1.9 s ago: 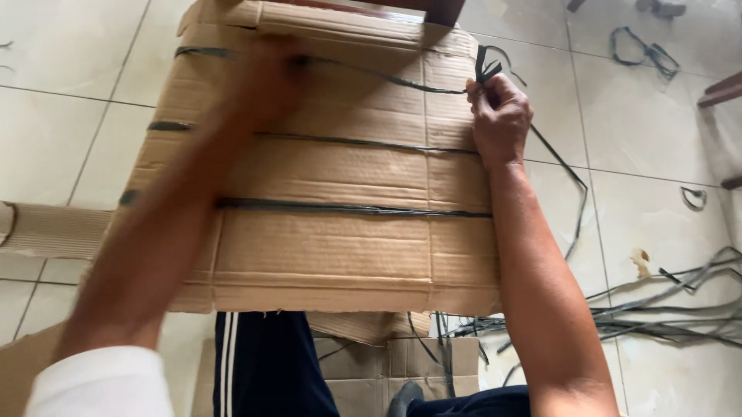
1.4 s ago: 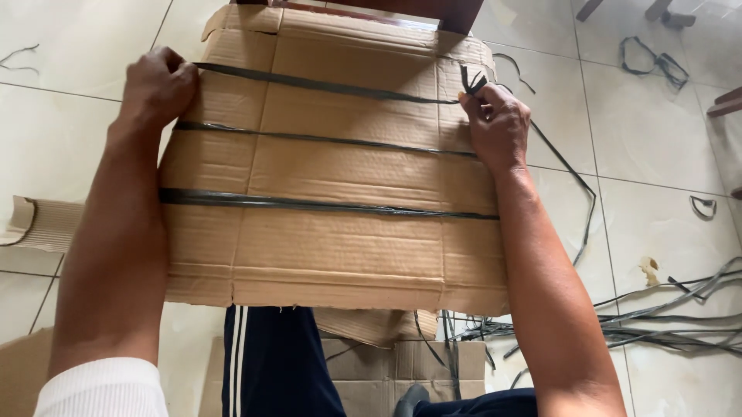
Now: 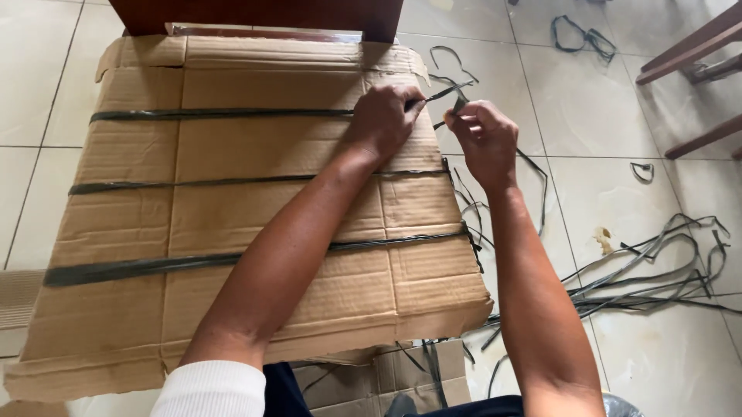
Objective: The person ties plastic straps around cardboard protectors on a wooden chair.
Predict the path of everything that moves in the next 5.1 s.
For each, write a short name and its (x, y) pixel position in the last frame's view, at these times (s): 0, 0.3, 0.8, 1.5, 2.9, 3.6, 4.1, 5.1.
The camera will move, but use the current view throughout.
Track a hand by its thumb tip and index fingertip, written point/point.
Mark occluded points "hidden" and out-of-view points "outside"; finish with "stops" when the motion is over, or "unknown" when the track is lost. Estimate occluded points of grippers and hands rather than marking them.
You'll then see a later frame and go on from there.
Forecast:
left hand: (427, 103)/(423, 101) (428, 106)/(426, 104) (424, 104)/(429, 100) (433, 115)/(441, 101) (431, 95)/(423, 96) (434, 99)/(430, 96) (425, 96)/(422, 97) (421, 112)/(421, 111)
right hand: (448, 115)/(454, 114) (434, 108)/(436, 102) (440, 104)/(439, 102) (441, 98)/(438, 107) (429, 119)/(417, 124) (441, 107)/(435, 112) (431, 116)/(426, 118) (431, 116)/(430, 118)

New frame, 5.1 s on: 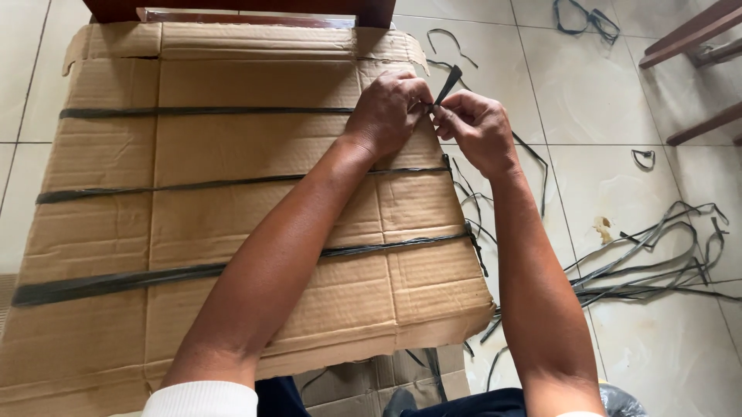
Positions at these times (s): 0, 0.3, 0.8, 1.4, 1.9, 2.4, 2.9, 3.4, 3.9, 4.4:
right hand: (437, 108)/(435, 110) (437, 102)/(440, 103) (432, 101)/(433, 99) (429, 104)/(431, 98) (435, 109)/(428, 106) (440, 108)/(430, 103) (439, 123)/(433, 125) (437, 135)/(430, 139) (432, 134)/(427, 139) (431, 136)/(424, 139)

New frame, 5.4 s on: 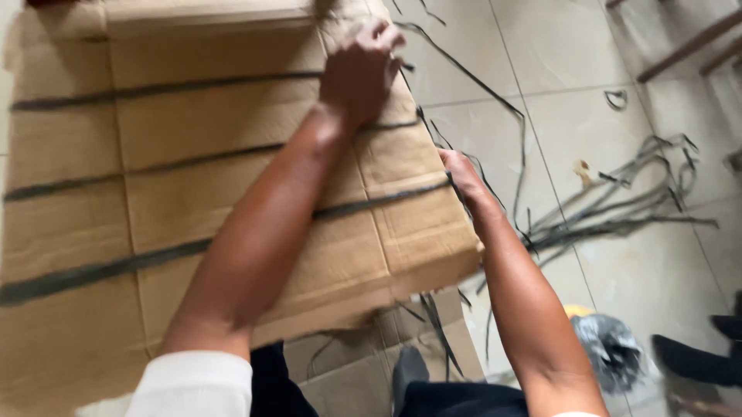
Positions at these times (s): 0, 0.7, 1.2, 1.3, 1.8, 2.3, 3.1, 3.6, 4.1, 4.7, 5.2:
black plastic strap: (215, 83) (271, 13) stops
black plastic strap: hidden hidden hidden hidden (440, 281) (428, 298) (389, 292) (393, 287) (391, 287) (313, 297) (233, 315)
left hand: (402, 61)/(401, 45) (436, 362)/(438, 353) (358, 356)/(358, 339) (355, 355)/(354, 338) (351, 348)/(348, 335) (366, 325)/(362, 307) (376, 292)/(374, 305) (353, 277)/(344, 288) (338, 276)/(328, 263) (309, 295)/(299, 295) (194, 336)/(191, 343)
right hand: (424, 166)/(422, 158) (448, 262)/(449, 259) (425, 288)/(432, 280) (422, 284)/(429, 280) (421, 282)/(424, 284) (402, 267)/(397, 264) (418, 258)/(410, 258) (455, 268)/(450, 266) (463, 277)/(477, 280) (320, 300)/(318, 295) (274, 286)/(267, 279)

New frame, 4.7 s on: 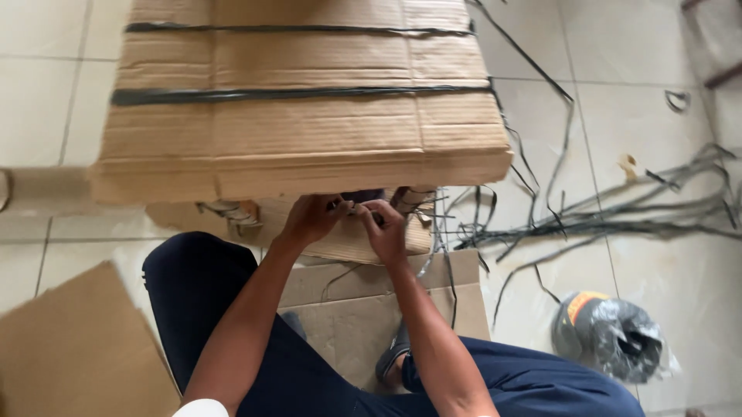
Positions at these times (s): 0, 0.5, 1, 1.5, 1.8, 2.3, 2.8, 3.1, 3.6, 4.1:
black plastic strap: (354, 208) (284, 210) (254, 196) (293, 223) (292, 224) (193, 205) (176, 217) (239, 240) (280, 251) (291, 201)
left hand: (350, 205)/(340, 209) (252, 215)/(247, 224) (184, 202)/(184, 201) (192, 154)/(194, 146) (200, 154)/(208, 147) (96, 177)/(115, 180) (126, 228)/(162, 242) (302, 264)/(289, 281) (384, 260)/(391, 270) (335, 208)/(349, 209)
right hand: (360, 208)/(359, 206) (321, 194)/(315, 189) (284, 201)/(280, 206) (252, 160)/(260, 161) (254, 164)/(259, 164) (266, 177)/(272, 180) (353, 195)/(353, 199) (399, 193)/(392, 186) (394, 210)/(393, 208) (381, 234)/(379, 241)

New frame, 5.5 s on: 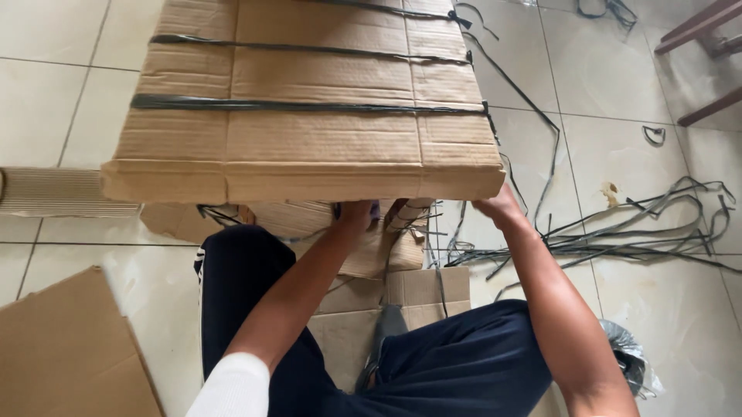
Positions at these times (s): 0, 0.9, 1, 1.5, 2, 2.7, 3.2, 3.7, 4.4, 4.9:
black plastic strap: (220, 217) (489, 94) (496, 84) (481, 59) (127, 2) outside outside outside outside outside
left hand: (370, 181)/(370, 176) (280, 222)/(273, 208) (268, 233)/(260, 217) (91, 233)/(98, 234) outside outside outside outside outside outside
right hand: (460, 188)/(457, 186) (472, 109)/(466, 104) (477, 101)/(471, 103) (515, 43)/(512, 43) outside outside outside outside outside outside

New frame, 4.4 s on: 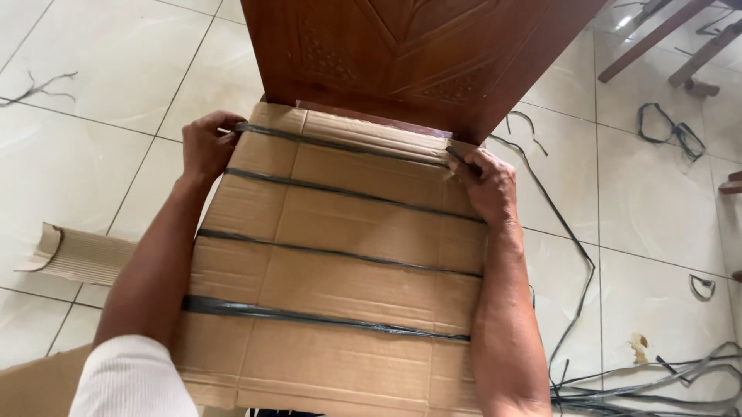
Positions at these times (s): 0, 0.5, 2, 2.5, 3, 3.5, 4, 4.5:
black plastic strap: (345, 147) (350, 149) (365, 140) stops
left hand: (241, 128)/(242, 121) (247, 122)/(249, 113) (474, 159)/(477, 156) (488, 162)/(487, 157) (487, 163)/(485, 157) (487, 158)/(492, 152) (488, 162)/(491, 156) (492, 167)/(494, 161)
right hand: (453, 164)/(465, 164) (454, 163)/(464, 163) (498, 156)/(493, 162) (499, 165)/(502, 163) (499, 162)/(499, 155) (496, 162)/(500, 162) (494, 167)/(488, 171) (496, 164)/(487, 167)

